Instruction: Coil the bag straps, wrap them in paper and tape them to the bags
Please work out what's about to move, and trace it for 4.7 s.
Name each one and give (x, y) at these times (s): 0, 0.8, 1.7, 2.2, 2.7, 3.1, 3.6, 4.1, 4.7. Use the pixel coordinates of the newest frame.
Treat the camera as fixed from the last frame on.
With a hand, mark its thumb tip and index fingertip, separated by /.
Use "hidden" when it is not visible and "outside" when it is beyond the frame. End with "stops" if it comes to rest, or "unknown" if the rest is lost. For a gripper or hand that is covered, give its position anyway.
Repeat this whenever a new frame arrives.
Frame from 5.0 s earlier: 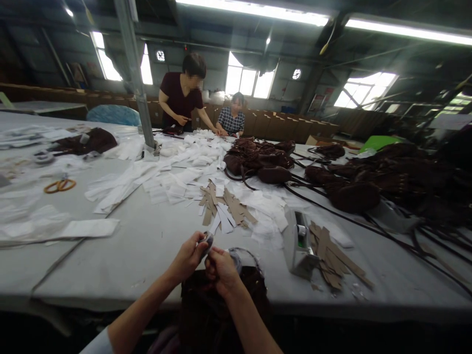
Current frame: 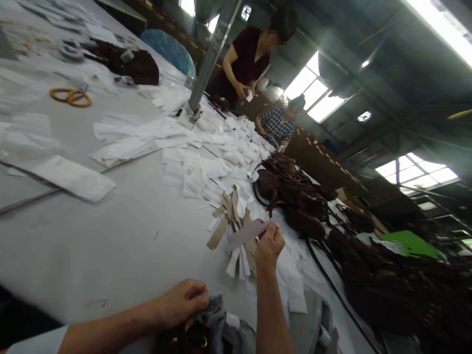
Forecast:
paper-wrapped bag strap end: (214, 302) (213, 305) (212, 300) (207, 301) (211, 311) (211, 311) (215, 314) (220, 324) (223, 318)
brown and white paper strip: hidden (249, 235) (254, 232) (231, 316) (219, 318) hidden hidden hidden hidden
left hand: (214, 297)/(206, 308) (213, 300)/(206, 310) (211, 294)/(208, 305) (208, 301)/(207, 313) (213, 313)/(212, 315) (212, 313)/(207, 315) (219, 324)/(207, 327) (218, 329)/(206, 330) (225, 329)/(212, 330)

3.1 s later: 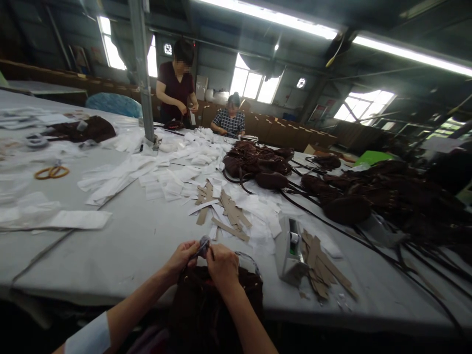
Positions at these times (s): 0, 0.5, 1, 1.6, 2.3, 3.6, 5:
left hand: (201, 242)/(203, 250) (206, 243)/(204, 254) (208, 247)/(205, 257) (210, 243)/(207, 253) (203, 239)/(207, 247) (209, 244)/(204, 250) (207, 253)/(207, 245)
right hand: (210, 249)/(209, 255) (212, 250)/(209, 256) (213, 252)/(211, 238) (214, 250)/(213, 234) (216, 245)/(211, 245) (214, 249)/(210, 242) (213, 251)/(214, 248)

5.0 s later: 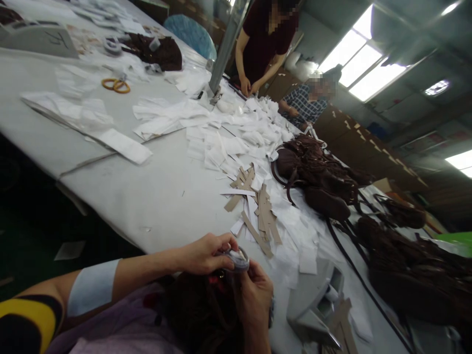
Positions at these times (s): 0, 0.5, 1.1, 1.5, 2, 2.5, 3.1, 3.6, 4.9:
paper-wrapped bag strap end: (237, 261) (234, 255) (233, 256) (234, 258) (229, 245) (232, 248) (236, 253) (239, 267) (228, 271)
brown and white paper strip: (236, 275) (234, 281) (231, 288) (228, 290) (229, 275) (228, 278) (233, 274) (231, 298) (235, 263)
left hand: (232, 266)/(235, 254) (232, 256)/(231, 253) (233, 259)/(232, 258) (234, 258)/(228, 260) (231, 246)/(229, 251) (235, 254)/(229, 258) (235, 250)/(230, 260) (235, 271)/(227, 278) (234, 284)/(230, 282)
right hand: (237, 263)/(238, 255) (237, 268)/(238, 259) (232, 265)/(228, 274) (228, 266)/(236, 288) (237, 276)/(235, 294) (236, 242)/(238, 234) (247, 260)/(250, 239) (231, 275)/(229, 261) (238, 276)/(233, 276)

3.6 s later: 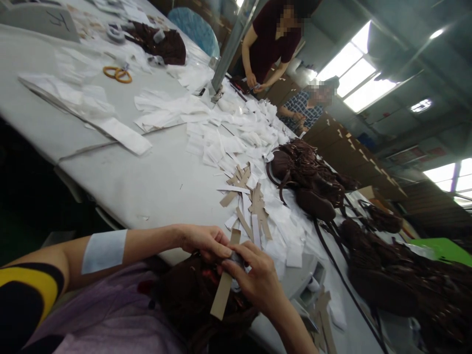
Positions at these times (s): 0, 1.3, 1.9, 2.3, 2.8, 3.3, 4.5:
paper-wrapped bag strap end: (233, 254) (223, 257) (225, 257) (220, 257) (227, 261) (231, 260) (234, 251)
brown and white paper strip: (225, 280) (229, 251) (229, 250) (228, 250) (232, 255) (233, 253) (235, 252)
left hand: (230, 256)/(222, 263) (228, 269)/(224, 267) (231, 259)/(224, 265) (231, 247)/(221, 253) (232, 251)/(223, 259) (232, 262)/(229, 266) (236, 251)/(229, 254)
right hand: (225, 261)/(224, 249) (232, 262)/(228, 261) (233, 264)/(231, 247) (231, 264)/(228, 251) (223, 261)/(229, 263) (239, 253)/(244, 234) (235, 259)/(231, 262)

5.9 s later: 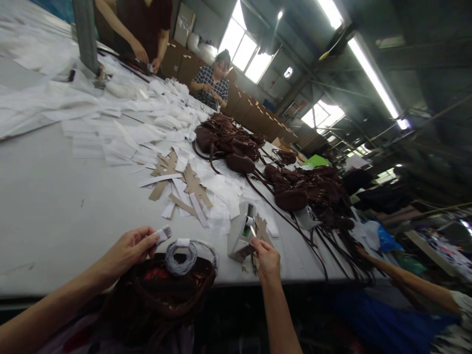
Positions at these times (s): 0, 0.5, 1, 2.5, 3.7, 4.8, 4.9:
paper-wrapped bag strap end: (162, 235) (164, 235) (159, 235) (138, 240) (141, 227) (150, 222) (153, 223)
brown and white paper strip: (164, 234) (166, 234) (161, 234) (140, 239) (142, 225) (151, 220) (152, 222)
piece of clear tape: (252, 234) (248, 259) (237, 257) (160, 236) (152, 223) hidden hidden
left hand: (161, 235)/(156, 246) (164, 236)/(155, 249) (165, 234)/(158, 247) (155, 227)/(157, 240) (149, 226)/(153, 232) (148, 223)/(151, 230) (147, 222)/(150, 234)
right hand: (253, 237)/(250, 240) (249, 258)/(246, 260) (234, 259)/(232, 262) (159, 238)/(165, 237) (143, 242)/(152, 224) (141, 244)/(150, 223) (147, 244)/(161, 224)

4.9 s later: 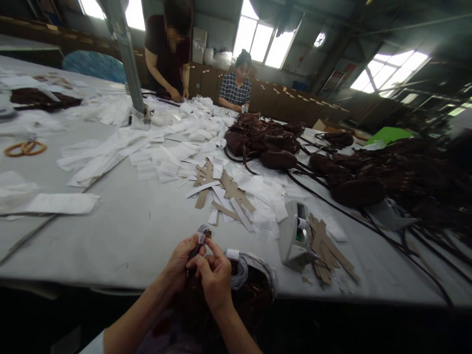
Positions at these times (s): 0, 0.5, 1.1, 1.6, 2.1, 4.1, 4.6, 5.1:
brown drawstring bag: (225, 305) (225, 305) (225, 305) (193, 299) (198, 290) hidden hidden (192, 282)
paper-wrapped bag strap end: (204, 235) (201, 232) (162, 216) (152, 225) (152, 225) (152, 225) hidden hidden
brown and white paper strip: (203, 234) (202, 229) (163, 213) (152, 224) (152, 224) (152, 224) hidden hidden
left hand: (198, 232)/(202, 244) (201, 236)/(203, 239) (156, 225)/(161, 228) (137, 234)/(133, 228) (194, 295)/(199, 303) unknown
right hand: (200, 254)/(209, 234) (198, 253)/(193, 240) (256, 292)/(254, 271) (213, 303)/(208, 273) (215, 292)/(207, 277) unknown

